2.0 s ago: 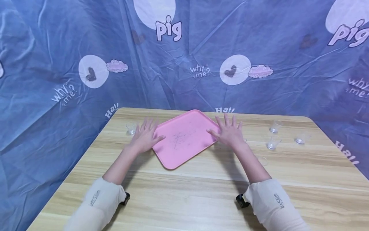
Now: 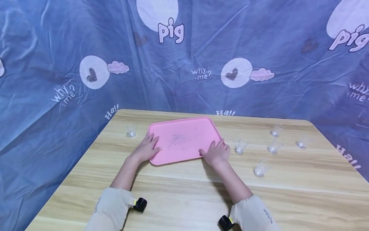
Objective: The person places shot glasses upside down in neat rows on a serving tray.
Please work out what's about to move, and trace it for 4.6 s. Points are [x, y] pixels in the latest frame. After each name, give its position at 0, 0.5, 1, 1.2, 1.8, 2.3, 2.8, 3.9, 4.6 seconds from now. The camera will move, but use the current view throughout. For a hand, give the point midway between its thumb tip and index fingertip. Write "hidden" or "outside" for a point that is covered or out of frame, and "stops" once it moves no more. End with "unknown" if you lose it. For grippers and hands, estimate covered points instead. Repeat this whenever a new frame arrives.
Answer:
left hand: [162, 143] [170, 149] [168, 147] [167, 147] unknown
right hand: [212, 146] [212, 140] [212, 144] [211, 147] [213, 141] [213, 141] [212, 146] [221, 143] [221, 143]

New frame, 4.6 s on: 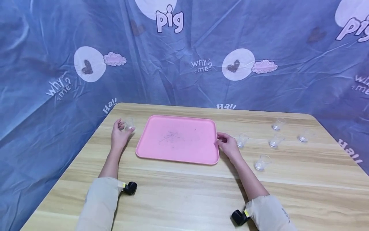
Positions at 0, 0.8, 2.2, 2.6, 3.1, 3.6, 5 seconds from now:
clear shot glass: [129, 125] [130, 125] [142, 123] [145, 120] [146, 120] [147, 124] [148, 130]
left hand: [128, 123] [133, 128] [144, 122] [144, 119] [143, 118] [147, 119] [152, 125]

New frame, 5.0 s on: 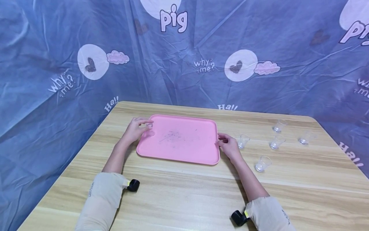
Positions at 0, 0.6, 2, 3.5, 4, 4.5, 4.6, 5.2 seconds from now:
clear shot glass: [262, 164] [262, 164] [262, 164] [262, 164] [262, 164] [262, 164] [261, 163] [251, 154]
left hand: [154, 124] [146, 126] [147, 130] stops
right hand: [222, 139] [222, 139] [226, 131] [270, 168] [267, 168] [266, 167] [265, 165] [255, 157]

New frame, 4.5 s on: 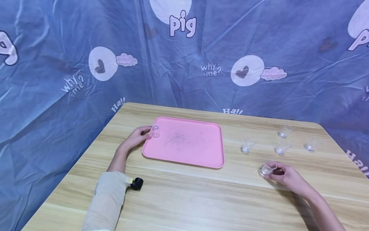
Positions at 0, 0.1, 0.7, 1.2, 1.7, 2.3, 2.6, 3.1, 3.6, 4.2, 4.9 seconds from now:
clear shot glass: [268, 169] [267, 167] [256, 158] [244, 150] [229, 142] [208, 136] [200, 133] [192, 130] [184, 127] [173, 127] [170, 128]
right hand: [271, 171] [271, 170] [260, 162] [248, 154] [233, 146] [210, 140] [202, 138] [194, 134] [187, 131] [178, 128] [172, 125]

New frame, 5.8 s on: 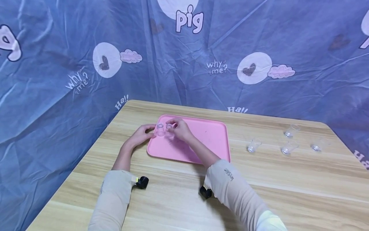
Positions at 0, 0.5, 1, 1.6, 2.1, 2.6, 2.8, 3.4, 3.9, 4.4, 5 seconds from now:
clear shot glass: [253, 146] [253, 146] [253, 146] [253, 146] [253, 146] [254, 145] [254, 145] [254, 146] [255, 146] [251, 145] [243, 137]
right hand: [170, 127] [177, 120] [211, 116] [255, 124] [265, 132] [260, 142] [258, 146] [259, 149] [258, 149] [255, 147] [246, 141]

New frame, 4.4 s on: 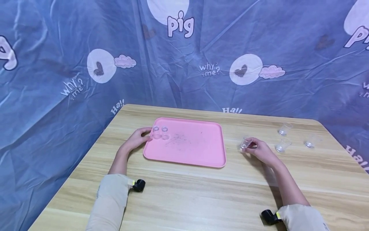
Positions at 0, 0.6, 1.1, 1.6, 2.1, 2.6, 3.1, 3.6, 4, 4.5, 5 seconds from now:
clear shot glass: [245, 144] [236, 137] [226, 133] [213, 131] [199, 129] [188, 128] [181, 130] [179, 130] [176, 131] [173, 132] [173, 133]
right hand: [249, 146] [239, 140] [229, 137] [215, 135] [201, 133] [192, 133] [188, 132] [184, 127] [177, 127] [175, 130] [174, 130]

